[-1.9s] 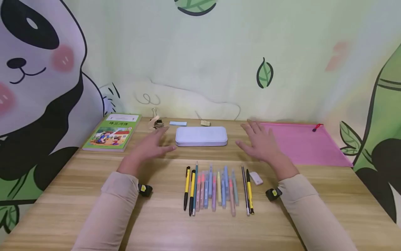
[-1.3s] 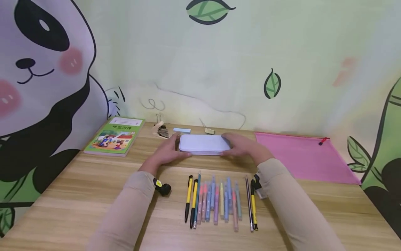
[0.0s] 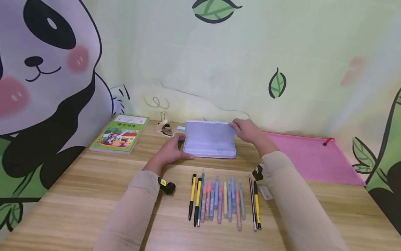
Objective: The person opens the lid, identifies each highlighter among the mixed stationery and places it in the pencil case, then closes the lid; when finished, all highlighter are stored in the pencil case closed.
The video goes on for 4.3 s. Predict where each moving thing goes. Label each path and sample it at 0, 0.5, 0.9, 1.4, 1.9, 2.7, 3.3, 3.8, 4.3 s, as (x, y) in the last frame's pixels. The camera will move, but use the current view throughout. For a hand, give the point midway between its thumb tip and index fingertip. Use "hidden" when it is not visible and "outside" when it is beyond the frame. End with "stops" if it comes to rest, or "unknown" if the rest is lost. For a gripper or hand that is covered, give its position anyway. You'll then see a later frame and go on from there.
pink highlighter: (204, 202) (204, 202) (204, 202) (203, 204) (199, 205) (203, 146) (202, 152) stops
right hand: (226, 127) (217, 135) (202, 181) (201, 182) (202, 184) (212, 144) (211, 149) (211, 148) (203, 177)

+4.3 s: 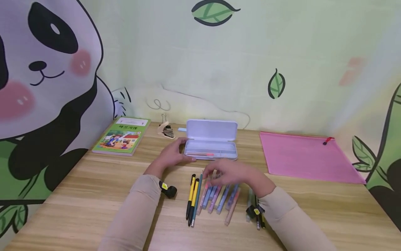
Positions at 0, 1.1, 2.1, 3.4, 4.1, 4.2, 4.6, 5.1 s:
pink highlighter: (203, 197) (204, 201) (209, 165) (203, 151) stops
right hand: (204, 177) (206, 182) (217, 156) (211, 149) (212, 149) (212, 150) (211, 149) (212, 146)

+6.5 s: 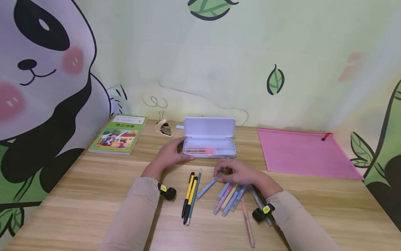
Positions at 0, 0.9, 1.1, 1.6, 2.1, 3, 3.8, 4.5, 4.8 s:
blue highlighter: (209, 186) (210, 181) (211, 177) (203, 139) (200, 142) stops
right hand: (213, 174) (214, 168) (216, 163) (214, 136) (209, 138) (210, 139) (211, 138) (201, 151) (223, 163)

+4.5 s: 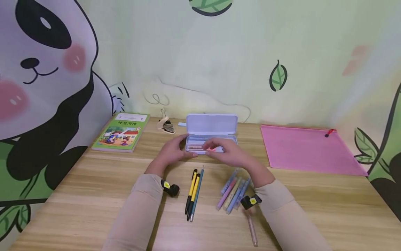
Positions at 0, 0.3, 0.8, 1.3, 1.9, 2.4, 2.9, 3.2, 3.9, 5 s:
blue highlighter: (229, 181) (229, 181) (229, 181) (224, 177) (222, 169) (222, 168) (220, 168) (220, 168) (222, 163) (204, 141)
right hand: (204, 148) (225, 160) (229, 168) (230, 168) (229, 162) (230, 162) (229, 163) (229, 162) (229, 156) (214, 138)

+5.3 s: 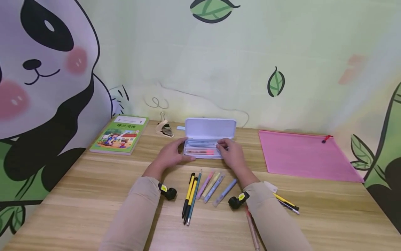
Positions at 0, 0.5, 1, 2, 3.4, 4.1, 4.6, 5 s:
right hand: (214, 142) (212, 144) (214, 145) (214, 145) (211, 172) stops

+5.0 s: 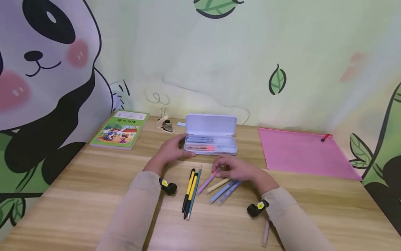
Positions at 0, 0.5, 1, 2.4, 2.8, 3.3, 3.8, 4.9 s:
purple-pink highlighter: (207, 181) (207, 181) (208, 180) (203, 139) (202, 141) stops
right hand: (212, 170) (212, 168) (213, 167) (210, 136) (211, 138) (212, 140) stops

